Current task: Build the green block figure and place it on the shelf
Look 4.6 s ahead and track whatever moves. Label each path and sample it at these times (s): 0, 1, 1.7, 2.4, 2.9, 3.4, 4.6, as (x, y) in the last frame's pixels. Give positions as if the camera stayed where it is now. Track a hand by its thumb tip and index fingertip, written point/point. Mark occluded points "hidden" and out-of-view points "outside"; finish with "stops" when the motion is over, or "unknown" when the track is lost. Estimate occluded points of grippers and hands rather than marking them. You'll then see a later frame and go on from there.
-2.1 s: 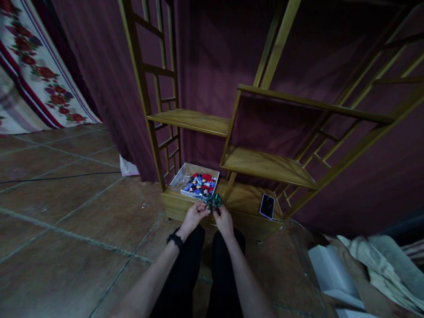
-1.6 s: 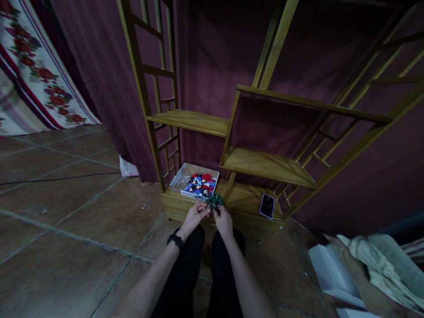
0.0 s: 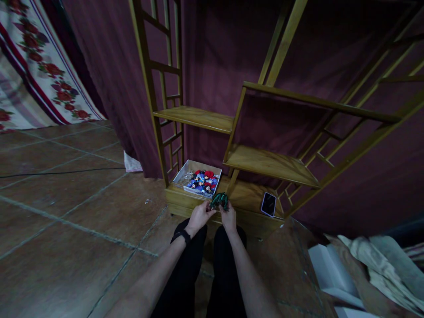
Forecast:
green block figure: (220, 201) (224, 204) (218, 199) (345, 85) (374, 58) (353, 80) (348, 83)
left hand: (216, 212)/(212, 209) (213, 213)/(215, 203) (213, 209)/(214, 208) (331, 113)/(319, 107) (362, 82)/(352, 73) (341, 97)/(336, 88) unknown
right hand: (222, 207)/(222, 201) (226, 209)/(226, 201) (224, 209)/(225, 202) (357, 116)/(360, 106) (370, 84)/(378, 81) (349, 101)/(356, 97) (356, 97)/(354, 97)

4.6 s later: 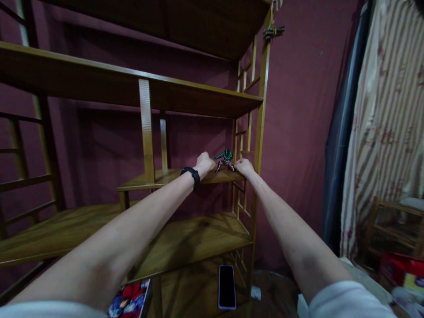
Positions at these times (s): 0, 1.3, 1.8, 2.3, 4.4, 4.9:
translucent gray block figure: outside outside outside outside (108, 308) (121, 305)
right hand: (235, 167)/(235, 166) (234, 171)/(235, 168) (233, 171)/(235, 168) (235, 167)/(238, 162) outside/(102, 316) (112, 317)/(117, 313)

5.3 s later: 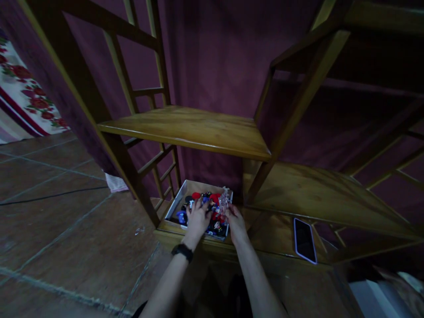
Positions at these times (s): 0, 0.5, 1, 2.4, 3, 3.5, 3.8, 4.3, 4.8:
translucent gray block figure: (225, 202) (227, 202) (225, 203) (208, 220) (210, 266) (214, 290) (216, 299) (225, 302) (221, 310)
left hand: (211, 215)/(211, 206) (209, 217)/(209, 214) (206, 217)/(207, 216) (205, 226)/(204, 221) (214, 276)/(212, 258) (210, 299)/(211, 288) (212, 300)/(212, 295) (215, 315)/(218, 296) outside/(221, 298)
right hand: (225, 209)/(225, 205) (228, 209)/(227, 206) (226, 209)/(226, 207) (212, 219)/(212, 212) (216, 251)/(215, 237) (224, 282)/(222, 261) (228, 291)/(223, 283) (233, 289)/(226, 286) (223, 294)/(217, 286)

